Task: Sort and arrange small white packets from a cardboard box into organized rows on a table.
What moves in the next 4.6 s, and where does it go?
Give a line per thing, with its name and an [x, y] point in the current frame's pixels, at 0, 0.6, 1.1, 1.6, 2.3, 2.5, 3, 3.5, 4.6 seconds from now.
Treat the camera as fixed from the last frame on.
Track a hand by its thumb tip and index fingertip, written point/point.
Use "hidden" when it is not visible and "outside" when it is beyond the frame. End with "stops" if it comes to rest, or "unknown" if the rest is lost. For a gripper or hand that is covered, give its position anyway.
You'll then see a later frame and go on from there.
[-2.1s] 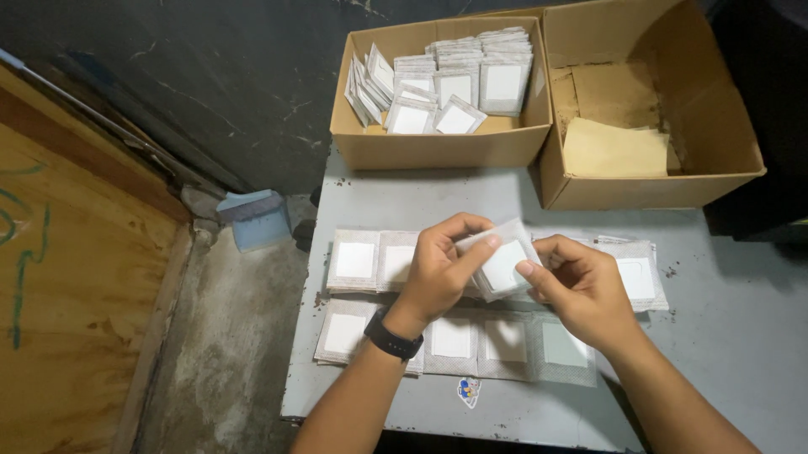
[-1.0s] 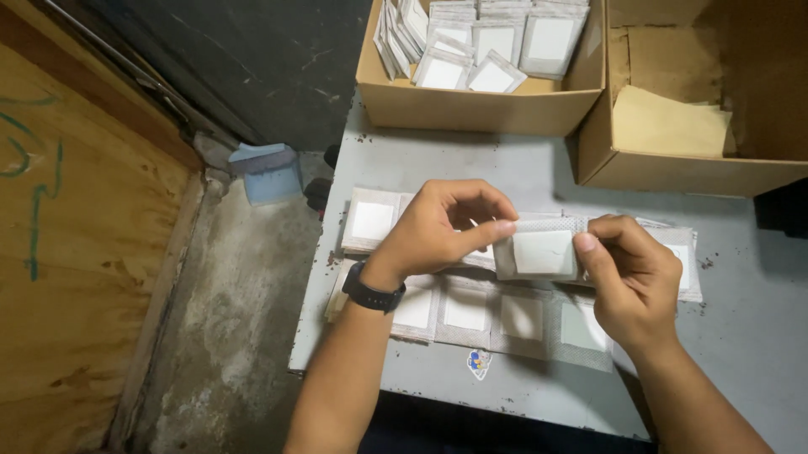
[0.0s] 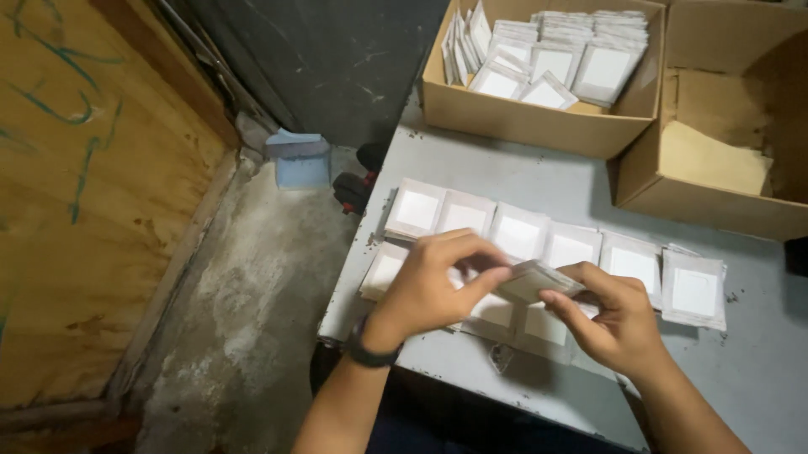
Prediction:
small white packet: [537, 282] [492, 312] [485, 307] [484, 305] [493, 307] stops
small white packet: [547, 95] [547, 95] [547, 95] [547, 95] [550, 92] [547, 99] [570, 51] [577, 257] [573, 267]
left hand: [506, 270]/[504, 263] [415, 298]/[410, 279] [415, 300]/[410, 279] [417, 300]/[411, 276] [409, 286]/[396, 264] [409, 285]/[397, 267] [401, 288]/[395, 276] [552, 284]/[546, 251] [564, 235]/[538, 261]
right hand: [546, 293]/[551, 287] [518, 340]/[506, 315] [492, 344]/[489, 315] [485, 351]/[490, 313] [562, 92]/[583, 99] [566, 113]/[573, 106] [615, 37]/[612, 36] [625, 241]/[619, 236] [575, 275]/[572, 283]

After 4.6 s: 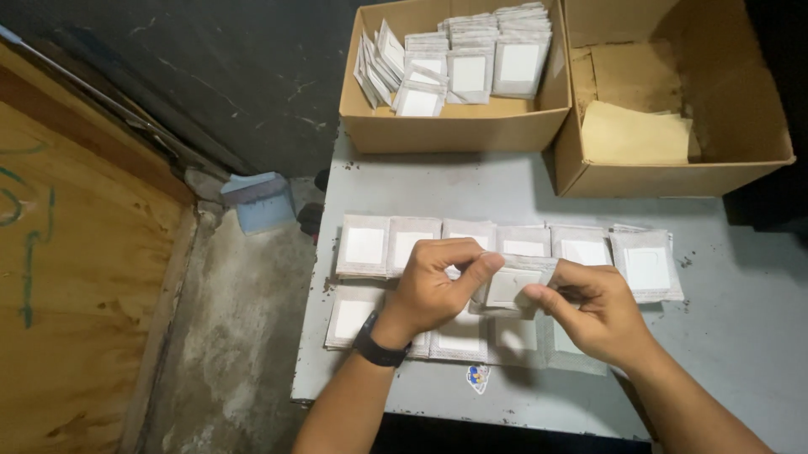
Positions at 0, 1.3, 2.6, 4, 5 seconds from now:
small white packet: [515, 286] [510, 330] [516, 333] stops
small white packet: [419, 102] [419, 102] [412, 112] [414, 85] [538, 293]
left hand: [500, 255]/[483, 285] [397, 215]/[406, 233] [366, 199]/[366, 187] [392, 194]/[387, 178] [518, 311]/[521, 276]
right hand: [525, 287]/[524, 296] [542, 358]/[529, 339] [433, 115]/[447, 106] [443, 96]/[443, 63] [539, 301]/[539, 278]

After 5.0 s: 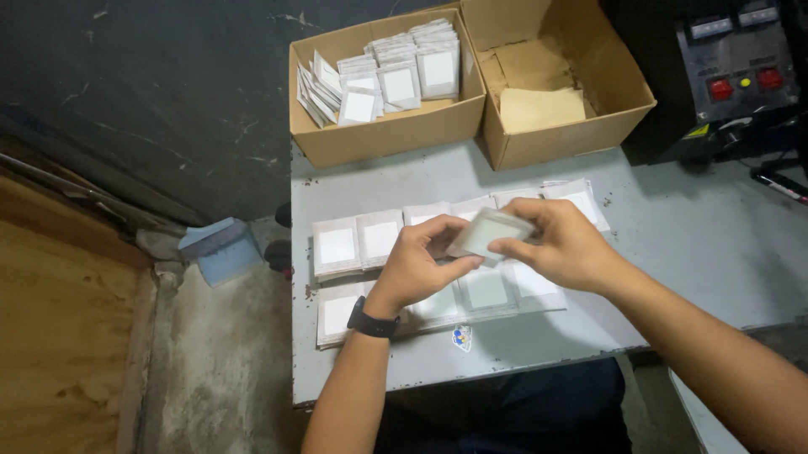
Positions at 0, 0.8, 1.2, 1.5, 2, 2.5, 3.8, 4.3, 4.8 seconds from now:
small white packet: [491, 236] [592, 278] [583, 270] [581, 266] [582, 268] [580, 270] [594, 272] stops
small white packet: [357, 107] [357, 107] [357, 107] [357, 107] [357, 107] [357, 107] [359, 115] [352, 123] [350, 92]
left hand: [481, 261]/[477, 232] [446, 226]/[442, 211] [437, 221]/[434, 209] [427, 216]/[425, 206] [427, 215]/[424, 205] [424, 214]/[421, 204] [406, 199]/[406, 189] [409, 202]/[411, 193] [379, 187]/[361, 169]
right hand: [496, 250]/[492, 231] [596, 317]/[585, 295] [577, 314]/[577, 283] [547, 339]/[542, 291] [556, 330]/[569, 283] [562, 326]/[574, 290] [370, 111]/[365, 99] [376, 134]/[373, 122] [367, 76]/[375, 72]

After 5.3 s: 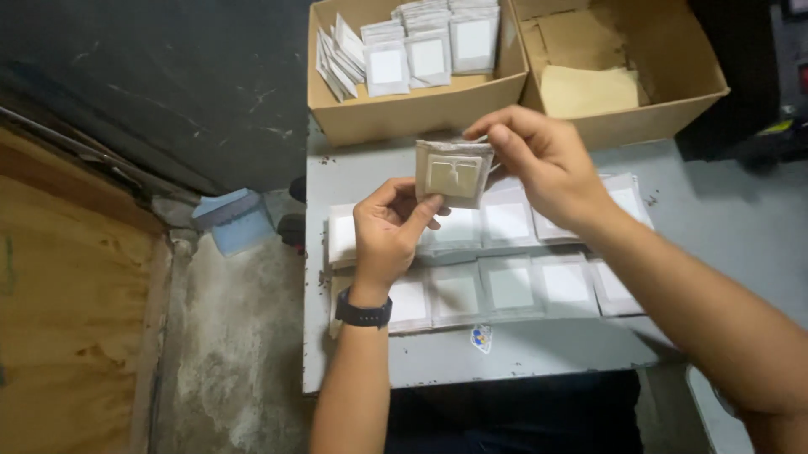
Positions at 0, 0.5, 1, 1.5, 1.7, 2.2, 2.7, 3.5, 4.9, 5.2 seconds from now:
small white packet: [453, 173] [476, 207] [484, 240] [498, 224] [506, 227] [574, 254] [569, 291] [562, 283] [567, 290] [567, 290]
left hand: [440, 198]/[432, 187] [470, 224]/[457, 216] [471, 220]/[466, 225] [486, 244]/[479, 227] [495, 256]/[491, 235] [491, 243]/[491, 229] [476, 223]/[478, 215] [468, 219]/[469, 213] [416, 191]/[411, 163] [417, 193]/[414, 165]
right hand: [482, 143]/[468, 132] [476, 221]/[475, 198] [490, 241]/[489, 231] [491, 250]/[494, 224] [509, 240]/[510, 231] [584, 268]/[581, 253] [579, 309]/[582, 295] [556, 321]/[563, 291] [475, 44]/[474, 12] [483, 41]/[475, 26]

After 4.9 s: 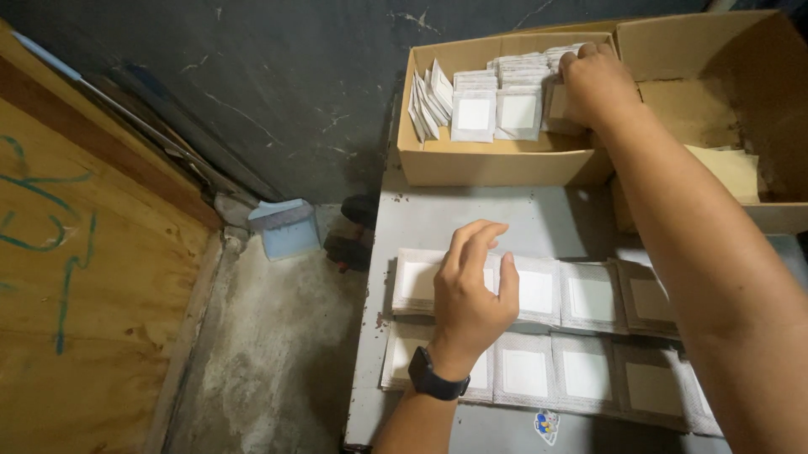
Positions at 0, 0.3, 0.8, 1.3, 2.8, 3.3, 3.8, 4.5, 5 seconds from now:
small white packet: [566, 106] [565, 106] [556, 101] [588, 279] [590, 280] [591, 274] [595, 286] [570, 309] [570, 320]
left hand: [503, 256]/[505, 228] [504, 258]/[507, 230] [504, 256]/[504, 231] [539, 275]/[536, 263] [577, 298]/[572, 291] [584, 309]/[575, 286] [581, 318]/[578, 301] [556, 289]/[554, 276] [576, 316]/[576, 297]
right hand: [566, 100]/[570, 69] [576, 99]/[569, 83] [579, 80]/[585, 70] [599, 261]/[604, 231] [612, 292]/[596, 282] [590, 307]/[592, 281] [620, 299]/[633, 274] [596, 310]/[588, 301] [589, 312]/[581, 308]

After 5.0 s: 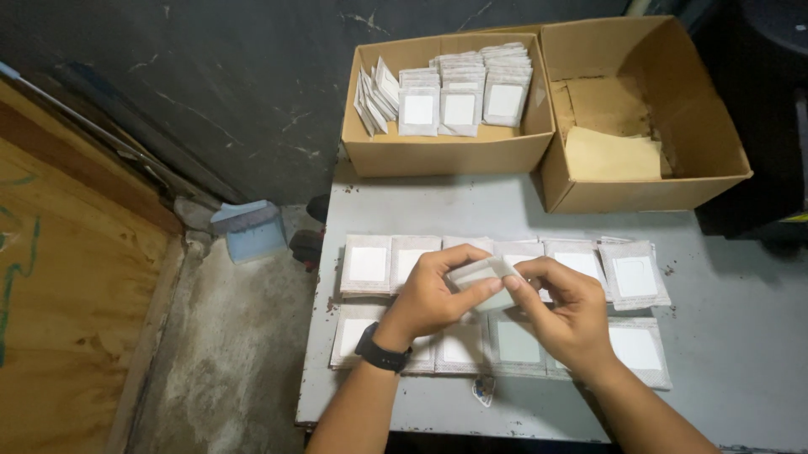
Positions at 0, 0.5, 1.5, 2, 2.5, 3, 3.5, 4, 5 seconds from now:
small white packet: [484, 284] [489, 277] [503, 273] [501, 268] [503, 261] [485, 335] [485, 352] [493, 357] [519, 278]
left hand: [497, 284]/[498, 268] [481, 268]/[480, 258] [490, 277]/[494, 263] [485, 266]/[492, 266] [488, 272]/[484, 272] [495, 289]/[516, 293] [494, 301]/[507, 304] [508, 315]/[512, 311] [524, 245]/[532, 242]
right hand: [509, 280]/[503, 278] [516, 277]/[514, 274] [533, 268]/[526, 262] [529, 266]/[518, 259] [528, 261]/[504, 270] [494, 337]/[480, 334] [492, 350]/[497, 355] [501, 357]/[498, 362] [519, 276]/[524, 295]

